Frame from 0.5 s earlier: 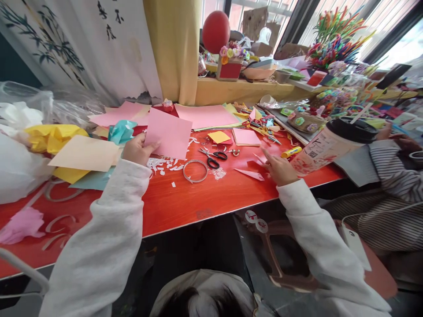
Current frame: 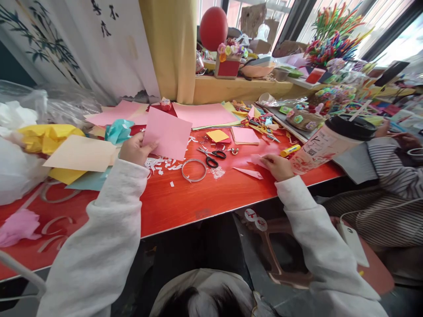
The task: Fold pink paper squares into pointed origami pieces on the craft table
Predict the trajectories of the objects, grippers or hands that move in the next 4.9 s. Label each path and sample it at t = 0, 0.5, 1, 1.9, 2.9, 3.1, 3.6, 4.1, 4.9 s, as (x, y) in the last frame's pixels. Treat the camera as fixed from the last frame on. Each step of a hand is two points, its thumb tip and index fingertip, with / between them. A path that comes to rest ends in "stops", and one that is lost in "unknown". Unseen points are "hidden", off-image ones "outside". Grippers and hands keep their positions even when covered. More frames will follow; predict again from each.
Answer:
pink paper square: hidden hidden (170, 138) (172, 139) (179, 143) (186, 156) (175, 177) (183, 185) (180, 197)
pointed pink origami piece: (260, 160) (267, 152) (276, 156) (262, 163) (258, 162) stops
right hand: (262, 159)/(260, 160) (272, 154)/(268, 153) (280, 149)/(276, 153) (267, 162)/(262, 161) (288, 155)/(284, 147) (221, 147)/(219, 134) (173, 156)/(173, 157) (177, 166)/(178, 166) (179, 179)/(180, 180)

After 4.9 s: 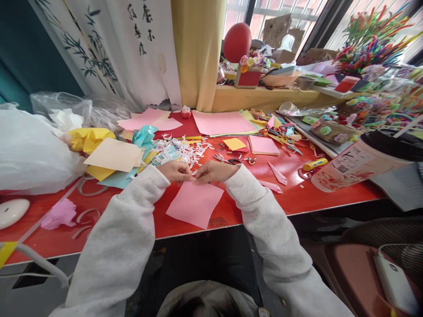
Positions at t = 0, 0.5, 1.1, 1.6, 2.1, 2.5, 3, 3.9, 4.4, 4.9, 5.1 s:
pink paper square: (195, 203) (196, 205) (202, 211) (202, 213) (202, 212) (199, 210) (197, 206) (195, 197) (194, 194) (193, 189) (193, 188)
left hand: (195, 180)/(189, 179) (193, 177)/(192, 179) (194, 187)/(192, 186) (193, 189)/(190, 188) (194, 191)/(187, 187) (195, 193)/(188, 188) (193, 184)/(189, 184) (193, 179)/(191, 180) (192, 176)/(190, 176) (192, 172)/(188, 174) (191, 171)/(188, 172)
right hand: (196, 185)/(196, 185) (197, 187)/(200, 187) (199, 191)/(202, 192) (199, 194)/(201, 194) (196, 195)/(202, 194) (189, 184)/(193, 189) (192, 177)/(196, 181) (193, 176)/(194, 176) (192, 173)/(194, 174) stops

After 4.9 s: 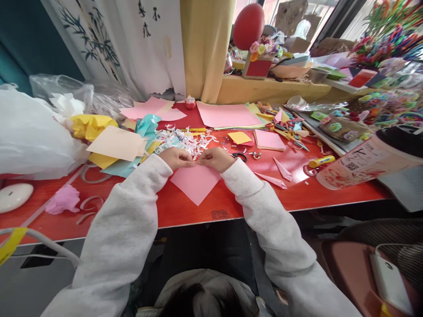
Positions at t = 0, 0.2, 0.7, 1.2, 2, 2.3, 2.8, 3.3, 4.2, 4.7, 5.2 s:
pink paper square: (196, 180) (196, 180) (196, 178) (195, 175) (195, 171) stops

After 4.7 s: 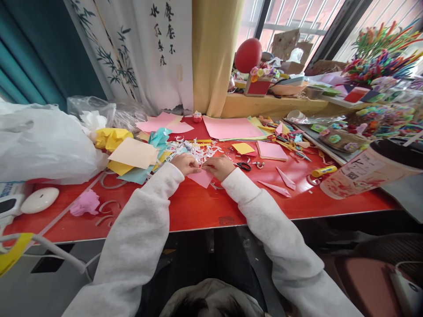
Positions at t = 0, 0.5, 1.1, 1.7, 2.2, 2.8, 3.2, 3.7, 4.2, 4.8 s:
pink paper square: (202, 177) (202, 177) (201, 175) (203, 174) (203, 172) (203, 171) (203, 169) (203, 168) (222, 156) (235, 137)
thin roll of tape: (218, 181) (218, 181) (218, 181) (218, 181) (218, 181) (218, 181) (218, 181) (218, 181) (218, 181) (215, 166)
left hand: (201, 171)/(197, 170) (200, 170)/(197, 170) (202, 169)/(197, 172) (201, 169)/(198, 170) (202, 168)/(199, 169) (202, 168)/(197, 170) (202, 167)/(197, 168) (202, 167)/(199, 168) (214, 174)/(217, 170) (214, 159)/(214, 156)
right hand: (202, 168)/(202, 168) (203, 168)/(201, 169) (204, 167)/(201, 167) (204, 167)/(203, 168) (205, 167)/(203, 168) (205, 168)/(204, 167) (204, 167)/(203, 167) (206, 168)/(204, 167) (224, 154)/(223, 157) (236, 147)/(231, 147)

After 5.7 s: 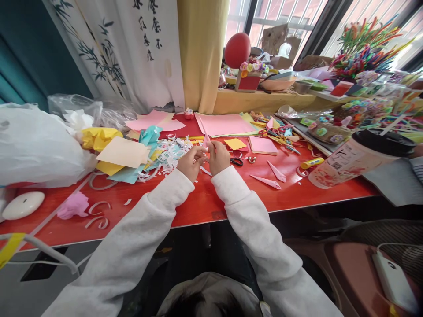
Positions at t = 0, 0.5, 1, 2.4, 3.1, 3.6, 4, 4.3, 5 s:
pink paper square: (208, 141) (205, 142) (218, 134) (204, 138) (201, 138) stops
left hand: (207, 157)/(207, 153) (205, 159)/(205, 161) (190, 144)/(191, 143) (195, 150)/(196, 148) (195, 149)/(196, 148) (197, 150)/(195, 148) (198, 149)/(198, 150) stops
right hand: (210, 143)/(207, 145) (207, 144)/(204, 147) (219, 139)/(213, 145) (208, 147)/(206, 149) stops

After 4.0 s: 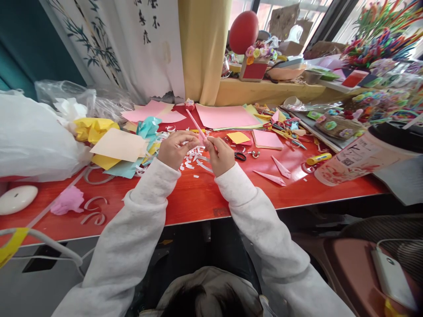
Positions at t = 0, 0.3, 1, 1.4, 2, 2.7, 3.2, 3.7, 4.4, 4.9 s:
pink paper square: (200, 131) (200, 132) (200, 131) (200, 131) (198, 132) (197, 137) (192, 141) (193, 142) (201, 135) (199, 135)
thin roll of tape: (208, 162) (207, 162) (206, 163) (207, 163) (207, 164) (208, 164) (207, 169) (206, 170) (207, 173) (206, 174)
right hand: (206, 141)/(203, 145) (206, 141)/(203, 144) (207, 141)/(203, 143) (207, 141)/(201, 143) (205, 141)/(202, 144) (206, 141)/(204, 145) (199, 145)/(199, 154) (200, 148)/(198, 152) (204, 142)/(202, 149) (204, 144)/(200, 149)

